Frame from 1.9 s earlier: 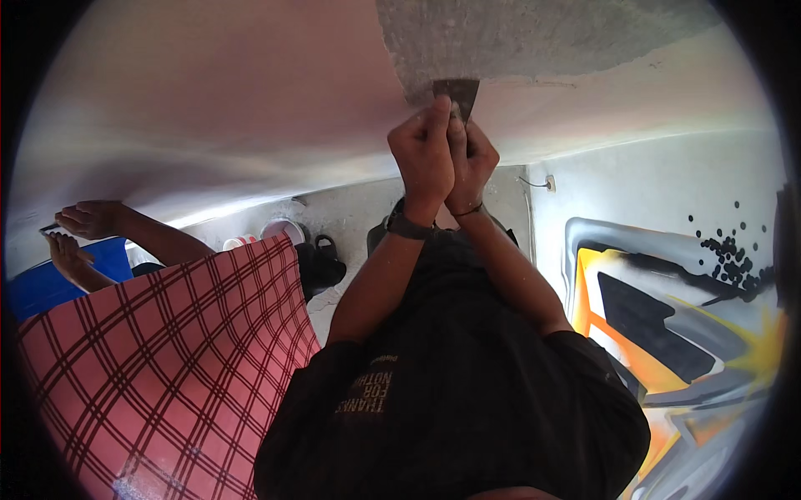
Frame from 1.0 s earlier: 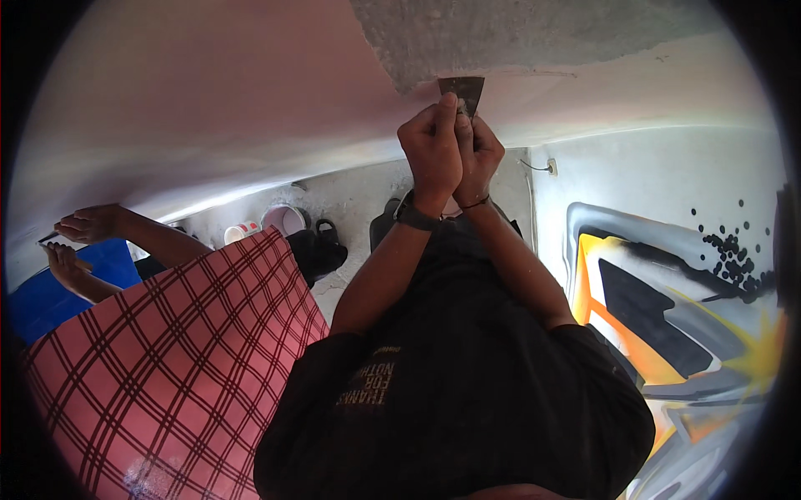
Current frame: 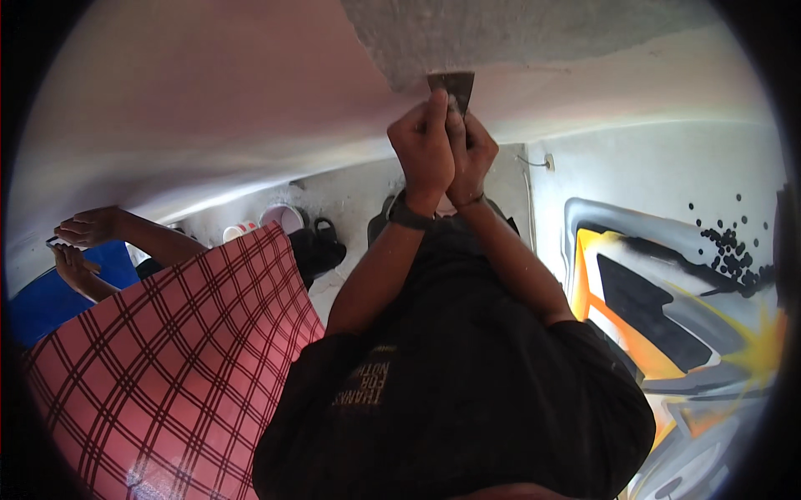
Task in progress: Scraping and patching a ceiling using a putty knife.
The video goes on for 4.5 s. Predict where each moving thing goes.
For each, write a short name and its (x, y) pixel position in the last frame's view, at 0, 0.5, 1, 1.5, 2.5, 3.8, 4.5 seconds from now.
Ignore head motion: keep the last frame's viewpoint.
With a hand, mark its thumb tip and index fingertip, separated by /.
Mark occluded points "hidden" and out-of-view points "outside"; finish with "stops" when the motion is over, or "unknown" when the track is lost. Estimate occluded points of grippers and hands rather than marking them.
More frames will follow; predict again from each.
metal putty knife with wooden handle: (453, 96) (453, 101) (467, 99) (472, 101) (476, 103) (460, 93) (465, 97)
left hand: (441, 90)/(450, 121) (438, 96)/(451, 121) (453, 93)/(463, 117) (458, 99)/(467, 124) (461, 100)/(470, 121) (447, 93)/(461, 119) (452, 96)/(462, 123)
right hand: (453, 113)/(448, 127) (452, 119)/(450, 135) (465, 112)/(460, 126) (470, 119)/(468, 135) (472, 117)/(467, 133) (462, 113)/(461, 133) (465, 115)/(457, 126)

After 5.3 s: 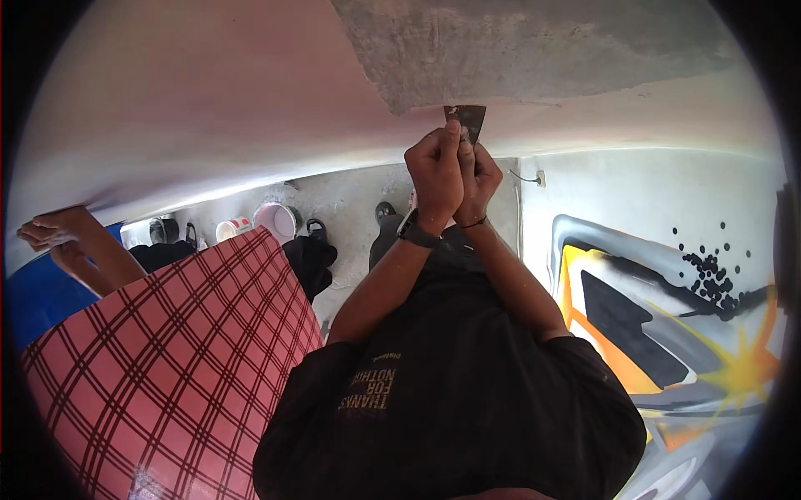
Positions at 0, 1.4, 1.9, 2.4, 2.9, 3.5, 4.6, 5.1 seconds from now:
metal putty knife with wooden handle: (466, 126) (465, 124) (445, 121) (462, 120) (480, 122) (478, 125) (489, 124) (482, 125)
left hand: (454, 123)/(461, 147) (452, 121)/(462, 140) (431, 120)/(442, 139) (448, 118)/(457, 140) (468, 115)/(473, 139) (467, 124)/(476, 140) (477, 121)/(484, 140) (470, 124)/(477, 147)
right hand: (465, 143)/(457, 155) (463, 140)/(457, 157) (448, 138)/(441, 152) (461, 136)/(454, 150) (477, 134)/(470, 150) (477, 141)/(469, 153) (486, 137)/(477, 152) (483, 136)/(478, 151)

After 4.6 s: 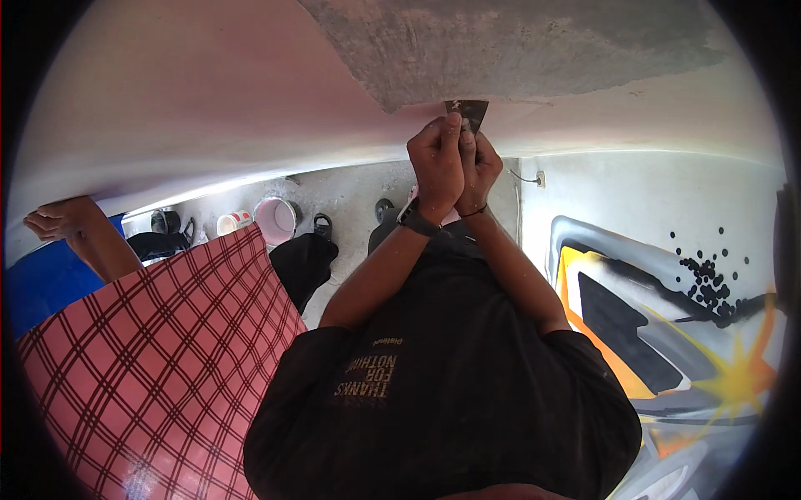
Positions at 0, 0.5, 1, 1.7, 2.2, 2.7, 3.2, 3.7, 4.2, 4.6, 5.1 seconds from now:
metal putty knife with wooden handle: (468, 119) (459, 121) (472, 120) (453, 117) (467, 137) (468, 188) (578, 139) (485, 128) (401, 197) (544, 201) (491, 156)
left hand: (453, 117)/(463, 135) (444, 119)/(454, 143) (459, 117)/(468, 139) (442, 114)/(444, 132) (477, 138)/(485, 137) (387, 156)/(412, 154) (338, 187)/(360, 204) (364, 165)/(388, 186) (351, 168)/(371, 159) (499, 213)/(500, 217) (458, 142)/(455, 133)
right hand: (465, 133)/(458, 147) (460, 131)/(457, 147) (471, 134)/(464, 150) (449, 129)/(434, 144) (472, 154)/(469, 169) (496, 203)/(493, 190) (549, 167)/(546, 154) (466, 183)/(472, 166) (426, 218)/(431, 200) (556, 191)/(577, 174) (532, 170)/(521, 160)

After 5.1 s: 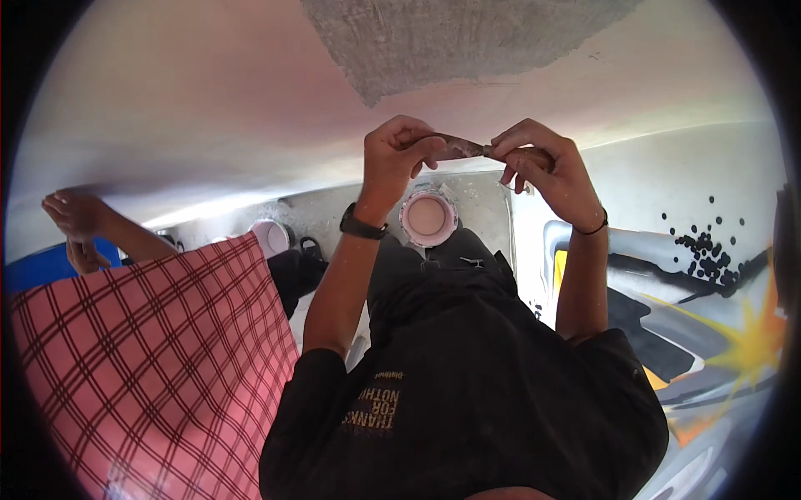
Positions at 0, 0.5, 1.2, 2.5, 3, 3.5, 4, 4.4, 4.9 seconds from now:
metal putty knife with wooden handle: (473, 150) (487, 159) (518, 107) (492, 104) (472, 101) (468, 101) (473, 97) (450, 94) (414, 92)
left hand: (441, 142)/(438, 135) (474, 134)/(476, 139) (493, 102)/(509, 111) (461, 96)/(493, 109) (441, 95)/(474, 109) (438, 93)/(470, 106) (438, 91)/(470, 105) (417, 86)/(451, 100) (383, 90)/(420, 101)
right hand: (512, 155)/(501, 148) (501, 163)/(505, 161) (528, 112)/(538, 115) (504, 109)/(519, 114) (487, 107)/(502, 114) (485, 107)/(495, 114) (480, 102)/(494, 110) (464, 97)/(477, 106) (427, 98)/(442, 106)

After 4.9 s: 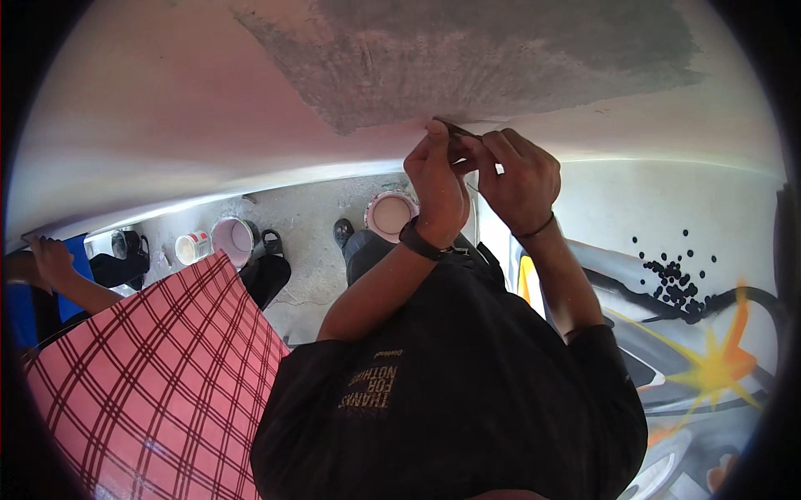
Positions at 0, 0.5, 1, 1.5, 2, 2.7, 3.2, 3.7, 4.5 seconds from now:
metal putty knife with wooden handle: (463, 132) (452, 133) (436, 136) (425, 136) (430, 138) (461, 144) (498, 146) (503, 152) (508, 155)
left hand: (431, 123)/(463, 140) (408, 122)/(439, 139) (398, 125)/(432, 141) (390, 125)/(424, 140) (394, 131)/(424, 145) (433, 129)/(461, 146) (464, 132)/(488, 151) (469, 138)/(492, 154) (477, 139)/(500, 156)
right hand: (477, 143)/(489, 153) (456, 141)/(468, 151) (449, 144)/(460, 152) (440, 144)/(451, 152) (440, 148)/(452, 156) (478, 153)/(489, 163) (506, 157)/(513, 166) (515, 161)/(524, 170) (522, 164)/(529, 172)

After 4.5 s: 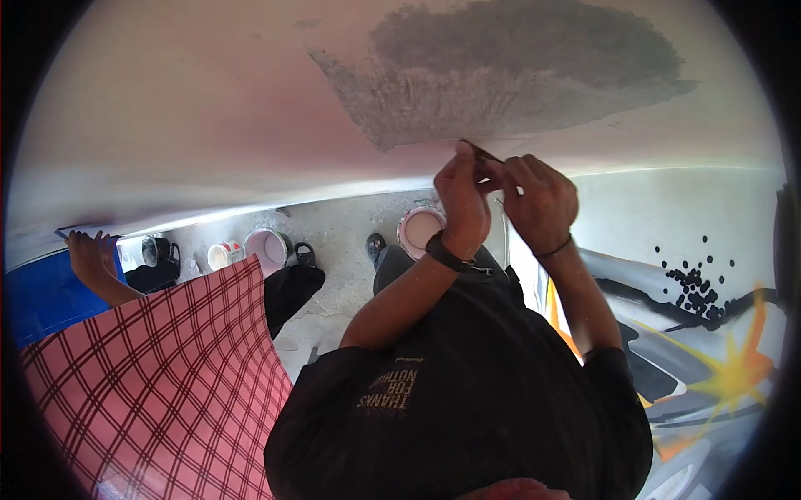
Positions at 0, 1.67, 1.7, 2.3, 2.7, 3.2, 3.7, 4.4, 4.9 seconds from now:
metal putty knife with wooden handle: (487, 156) (445, 151) (445, 154) (477, 141) (452, 140) (435, 141) (423, 141) (427, 146) (417, 140)
left hand: (454, 143)/(481, 158) (403, 145)/(432, 159) (404, 144)/(434, 158) (447, 131)/(474, 146) (422, 132)/(455, 145) (408, 134)/(433, 147) (402, 136)/(427, 150) (406, 137)/(429, 152) (397, 131)/(423, 145)
right hand: (501, 165)/(509, 173) (450, 164)/(459, 171) (451, 163)/(461, 171) (489, 150)/(503, 159) (469, 150)/(482, 157) (440, 150)/(452, 157) (437, 150)/(449, 158) (444, 155)/(450, 160) (434, 146)/(443, 153)

